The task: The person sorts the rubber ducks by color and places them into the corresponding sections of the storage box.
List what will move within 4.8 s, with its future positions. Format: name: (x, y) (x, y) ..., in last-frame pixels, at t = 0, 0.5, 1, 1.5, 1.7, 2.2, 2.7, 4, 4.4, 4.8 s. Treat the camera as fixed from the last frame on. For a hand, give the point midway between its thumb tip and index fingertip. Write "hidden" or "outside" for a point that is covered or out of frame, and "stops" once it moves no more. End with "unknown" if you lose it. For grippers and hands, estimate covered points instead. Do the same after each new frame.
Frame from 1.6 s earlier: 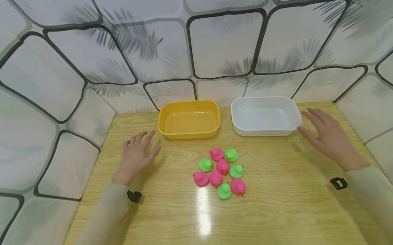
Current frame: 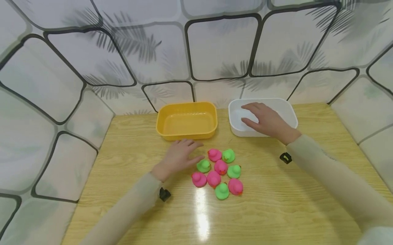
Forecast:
pink rubber duck: (215, 155) (215, 155) (215, 155) (215, 153) (214, 150) (205, 135) (188, 120) (169, 120) stops
left hand: (203, 152) (211, 152) (214, 154) (213, 152) (212, 149) (202, 134) (186, 119) (177, 124) (184, 140) (193, 157)
right hand: (243, 114) (226, 117) (215, 118) stops

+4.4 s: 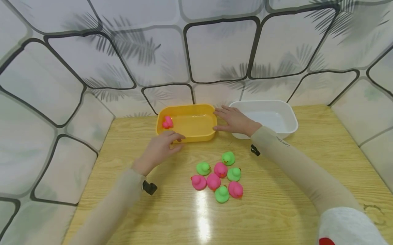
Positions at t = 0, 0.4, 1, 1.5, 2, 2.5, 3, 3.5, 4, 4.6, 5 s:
pink rubber duck: (199, 182) (199, 182) (199, 182) (199, 183) (194, 179) (189, 162) (183, 140) (176, 126) (170, 132) (176, 132) (176, 132)
left hand: (184, 143) (193, 159) (200, 180) (199, 182) (193, 178) (186, 160) (181, 140) (174, 125) (171, 125) (177, 137) (184, 148)

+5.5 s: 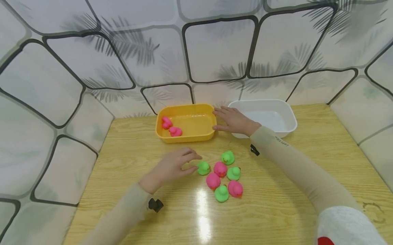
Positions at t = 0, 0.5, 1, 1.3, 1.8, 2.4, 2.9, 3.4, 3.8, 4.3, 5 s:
pink rubber duck: (213, 180) (213, 180) (213, 180) (213, 182) (209, 184) (197, 175) (192, 156) (184, 133) (180, 124) (179, 116) (184, 122)
left hand: (199, 164) (210, 177) (213, 182) (214, 184) (212, 186) (198, 176) (191, 156) (184, 133) (181, 123) (180, 116) (180, 119)

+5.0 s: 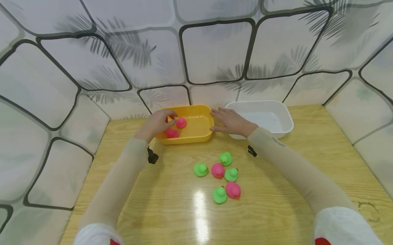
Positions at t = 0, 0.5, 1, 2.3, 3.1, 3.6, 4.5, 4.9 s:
pink rubber duck: (218, 170) (218, 170) (218, 170) (218, 172) (216, 169) (207, 152) (191, 125) (188, 125)
left hand: (177, 120) (184, 131) (198, 148) (220, 173) (218, 170) (208, 152) (191, 123) (188, 124)

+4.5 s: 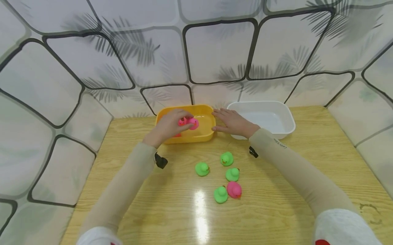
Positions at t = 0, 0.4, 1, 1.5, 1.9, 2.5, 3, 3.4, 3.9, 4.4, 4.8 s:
pink rubber duck: (234, 190) (234, 190) (234, 190) (234, 190) (234, 190) (234, 190) (234, 190) (235, 191) (238, 188) (229, 168) (218, 149)
left hand: (193, 123) (190, 123) (190, 131) (201, 147) (217, 163) (236, 185) (238, 193) (237, 194) (239, 189) (230, 169) (218, 150)

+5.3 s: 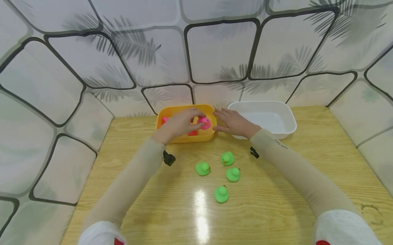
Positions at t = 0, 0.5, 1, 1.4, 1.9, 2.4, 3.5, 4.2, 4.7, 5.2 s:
pink rubber duck: (204, 123) (200, 115) (197, 119) stops
green rubber duck: (203, 169) (203, 169) (203, 169) (203, 169) (203, 169) (203, 169) (210, 173) (226, 154) (247, 120) (249, 115)
left hand: (205, 123) (200, 114) (198, 117) (197, 119) (203, 122) (209, 122) (226, 119) (231, 119) stops
right hand: (213, 120) (213, 121) (214, 120) (213, 120) (215, 123) (214, 146) (210, 173) (230, 152) (249, 119) (252, 114)

